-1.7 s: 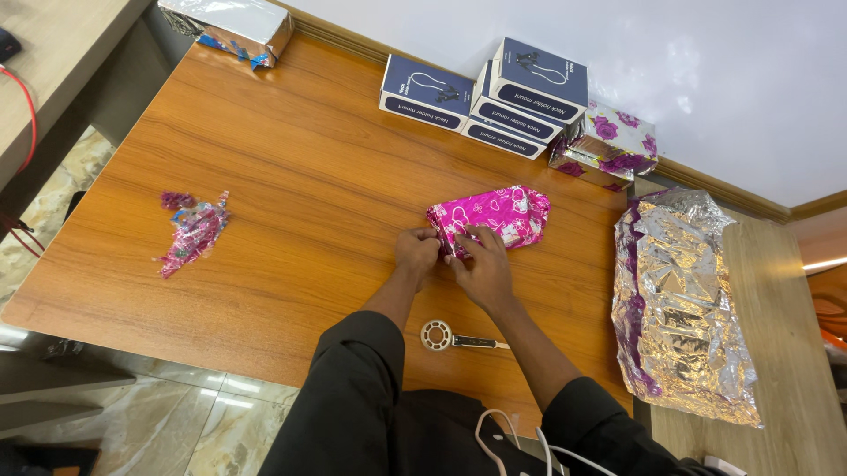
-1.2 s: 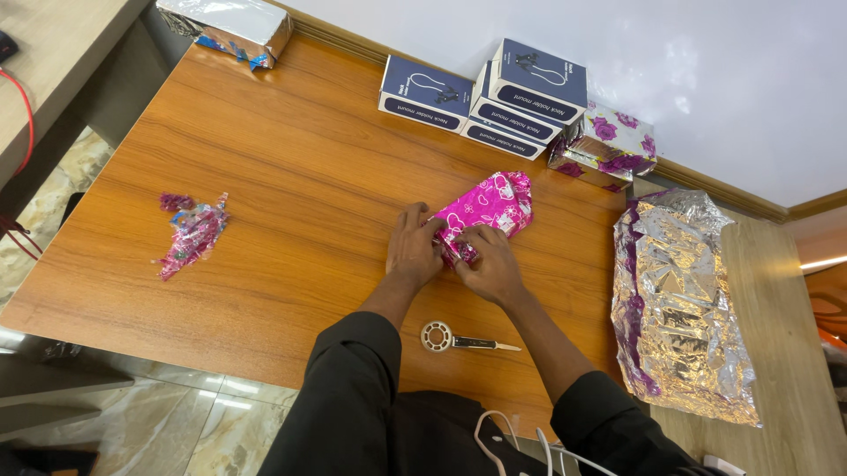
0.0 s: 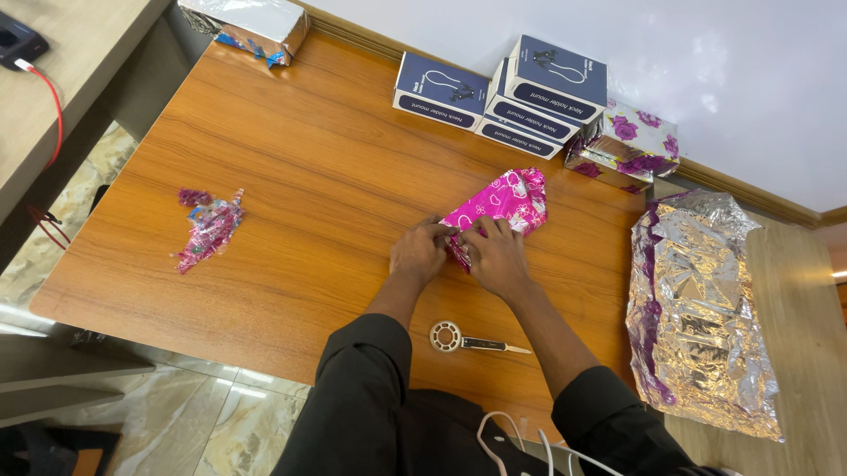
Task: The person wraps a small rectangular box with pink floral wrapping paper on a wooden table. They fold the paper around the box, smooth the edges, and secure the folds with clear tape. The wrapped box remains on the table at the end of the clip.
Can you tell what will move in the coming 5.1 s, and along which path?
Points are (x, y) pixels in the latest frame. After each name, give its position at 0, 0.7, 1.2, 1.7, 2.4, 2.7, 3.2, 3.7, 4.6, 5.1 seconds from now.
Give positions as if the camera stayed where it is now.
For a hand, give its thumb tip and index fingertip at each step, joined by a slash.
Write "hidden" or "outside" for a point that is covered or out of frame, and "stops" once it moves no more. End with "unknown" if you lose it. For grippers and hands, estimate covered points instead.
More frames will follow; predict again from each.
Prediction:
box wrapped in pink patterned paper: (492, 213) (491, 214) (494, 215) (492, 214) (468, 187) stops
small strip of clear tape with pink residue: hidden hidden hidden hidden hidden hidden (466, 261) (435, 262) (383, 251) (353, 253)
left hand: (443, 239)/(449, 232) (442, 237)/(451, 232) (442, 237)/(451, 231) (443, 246)/(451, 231) (458, 247)/(454, 234) (458, 249)/(455, 235) (441, 244)/(449, 233) (434, 260)/(428, 256) (369, 247)/(366, 241) (341, 254)/(346, 253)
right hand: (469, 247)/(464, 241) (472, 252)/(468, 242) (470, 245)/(466, 242) (468, 252)/(467, 249) (478, 265)/(475, 263) (477, 283)/(476, 284) (475, 267)/(472, 265) (449, 260)/(442, 257) (393, 253)/(390, 249) (364, 247)/(362, 244)

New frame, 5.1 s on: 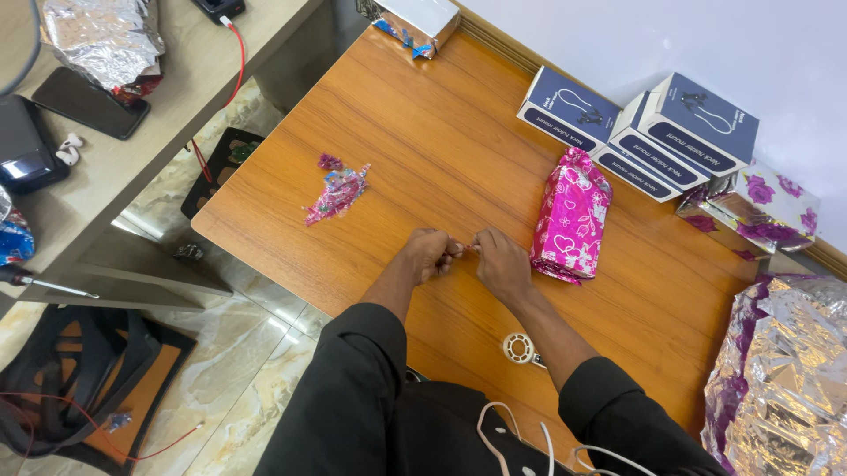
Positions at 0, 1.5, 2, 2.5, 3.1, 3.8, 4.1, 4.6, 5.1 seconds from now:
small strip of clear tape with pink residue: (467, 249) (376, 217) (340, 204) (312, 195) (308, 191) (318, 182) stops
left hand: (456, 246)/(460, 246) (369, 217)/(364, 210) (340, 208)/(332, 207) (313, 203)/(304, 204) (301, 192)/(293, 195) (309, 186)/(309, 188) (315, 179)/(304, 190) (303, 190)/(296, 191) (305, 197)/(299, 193)
right hand: (479, 247)/(478, 243) (387, 208)/(383, 206) (344, 199)/(342, 193) (318, 191)/(316, 186) (314, 181)/(314, 175) (323, 170)/(321, 163) (321, 177)/(331, 168) (327, 176)/(334, 170) (341, 177)/(335, 161)

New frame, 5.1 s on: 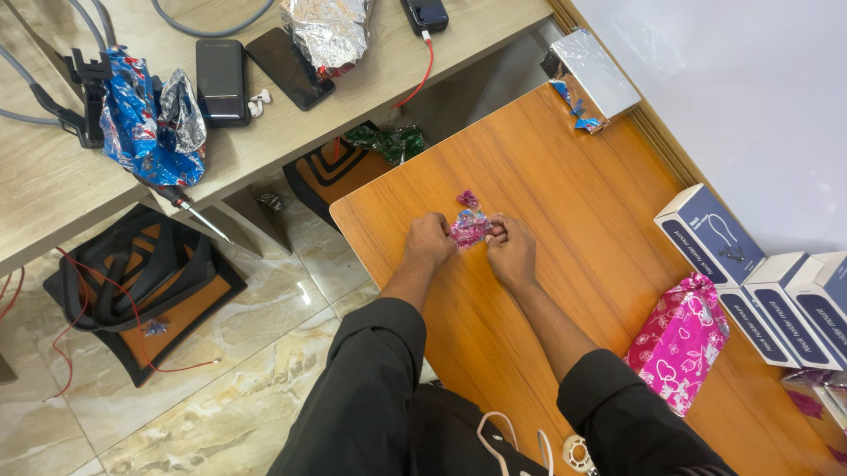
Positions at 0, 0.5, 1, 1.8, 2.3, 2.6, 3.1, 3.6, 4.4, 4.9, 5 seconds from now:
box wrapped in pink patterned paper: (678, 342) (678, 342) (678, 342) (678, 342) (668, 349) (641, 329) (626, 312) (613, 315) (599, 309) stops
left hand: (450, 240)/(445, 234) (441, 246)/(438, 238) (436, 259)/(434, 258) (573, 365)/(568, 345) (607, 386)/(597, 371) (631, 379)/(617, 353) (640, 394)/(640, 338) (648, 434)/(676, 387) (645, 440)/(674, 411) (646, 444)/(680, 408) (651, 446)/(687, 412)
right hand: (491, 237)/(493, 220) (495, 253)/(488, 230) (491, 282)/(496, 260) (639, 377)/(657, 370) (629, 406)/(684, 389) (614, 412)/(655, 387) (624, 425)/(648, 393) (627, 429)/(709, 427) (650, 418)/(657, 411) stops

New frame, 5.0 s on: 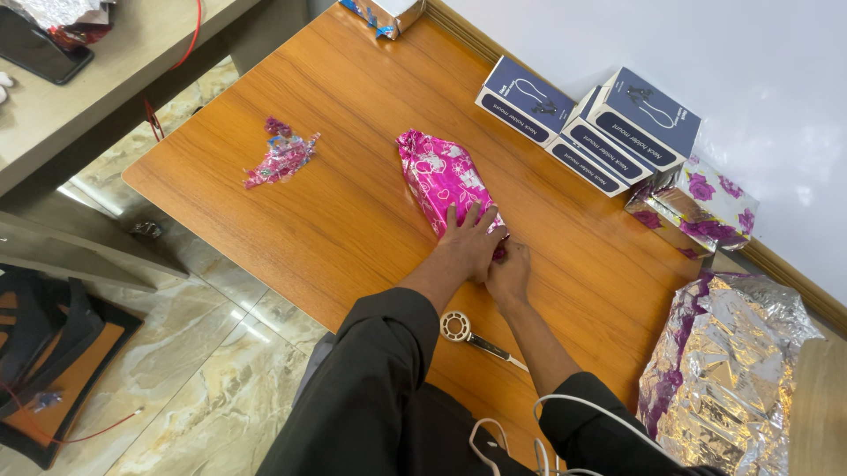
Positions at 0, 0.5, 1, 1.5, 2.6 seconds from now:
box wrapped in pink patterned paper: (450, 192) (438, 219) (441, 233) (448, 240) (450, 247)
left hand: (484, 269)/(503, 229) (474, 287)/(508, 239) (468, 279)/(505, 219) (479, 276)/(504, 226) (490, 299)/(517, 243)
right hand: (486, 252)/(491, 249) (505, 266)/(496, 260) (519, 261)/(512, 253) (524, 260)/(522, 256) (542, 257)/(540, 255)

